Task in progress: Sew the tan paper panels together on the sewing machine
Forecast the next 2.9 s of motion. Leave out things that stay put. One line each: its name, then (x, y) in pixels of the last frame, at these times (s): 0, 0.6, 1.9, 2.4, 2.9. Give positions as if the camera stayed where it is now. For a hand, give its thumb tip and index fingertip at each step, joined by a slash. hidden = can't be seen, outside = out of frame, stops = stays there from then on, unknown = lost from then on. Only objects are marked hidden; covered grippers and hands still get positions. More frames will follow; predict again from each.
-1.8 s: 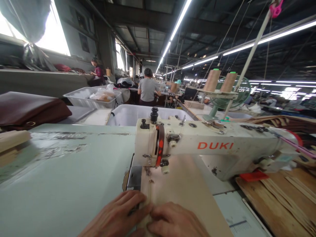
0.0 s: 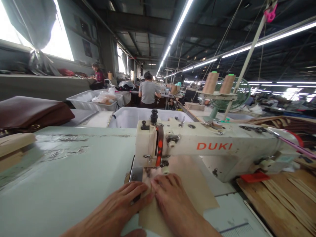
tan rectangular panel with zipper: (178, 183) (178, 178) (177, 177) (172, 213) (191, 206)
left hand: (146, 233)/(160, 195) (143, 223)/(153, 183) (148, 216)/(156, 177) (143, 207)/(153, 185) (139, 212)/(150, 183)
right hand: (157, 195)/(150, 183) (158, 188)/(150, 179) (161, 186)/(154, 177) (163, 180)/(164, 176) (154, 197)/(152, 178)

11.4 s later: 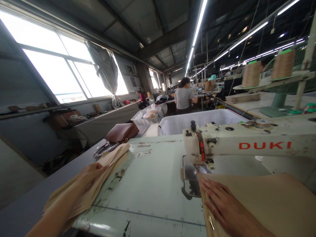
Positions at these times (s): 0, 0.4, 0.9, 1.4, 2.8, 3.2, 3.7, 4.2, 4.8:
tan rectangular panel with zipper: (257, 207) (259, 208) (260, 209) (267, 215) (278, 236) outside (279, 235) outside (272, 233)
large tan panel with slot: (89, 179) (89, 176) (81, 178) hidden (173, 205) (176, 202) (176, 205) (174, 213) (175, 210)
left hand: (109, 165)/(104, 168) (110, 165)/(106, 165) (87, 158)/(83, 162) unknown
right hand: (206, 201)/(198, 184) (206, 201)/(198, 184) (206, 201)/(198, 184) (207, 204)/(199, 184) (210, 214)/(200, 192) (214, 219)/(200, 196) (217, 221)/(201, 194) (213, 217)/(199, 195) (216, 214)/(200, 196)

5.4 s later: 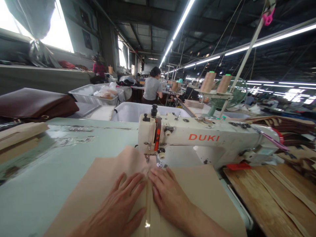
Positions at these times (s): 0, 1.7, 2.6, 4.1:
tan rectangular panel with zipper: (193, 199) (198, 204) (197, 210) (199, 200)
large tan panel with slot: (106, 201) (112, 233) outside (102, 236)
left hand: (140, 203)/(149, 181) outside outside/(129, 233) outside
right hand: (156, 185)/(147, 174) outside outside outside

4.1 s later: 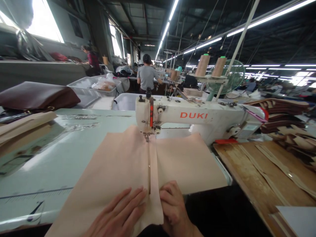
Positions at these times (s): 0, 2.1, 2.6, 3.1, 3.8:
tan rectangular panel with zipper: (187, 163) (181, 144) (181, 147) (179, 141) (176, 136)
large tan panel with slot: (114, 184) (122, 148) (120, 151) (121, 145) (123, 138)
left hand: (128, 220)/(144, 210) (139, 165)/(148, 161) (141, 175)/(152, 159) (146, 174)/(154, 150) (146, 165)/(151, 148)
right hand: (160, 202)/(158, 214) (153, 145)/(150, 143) (151, 139)/(152, 140) (154, 146)/(148, 146) (156, 145)/(148, 143)

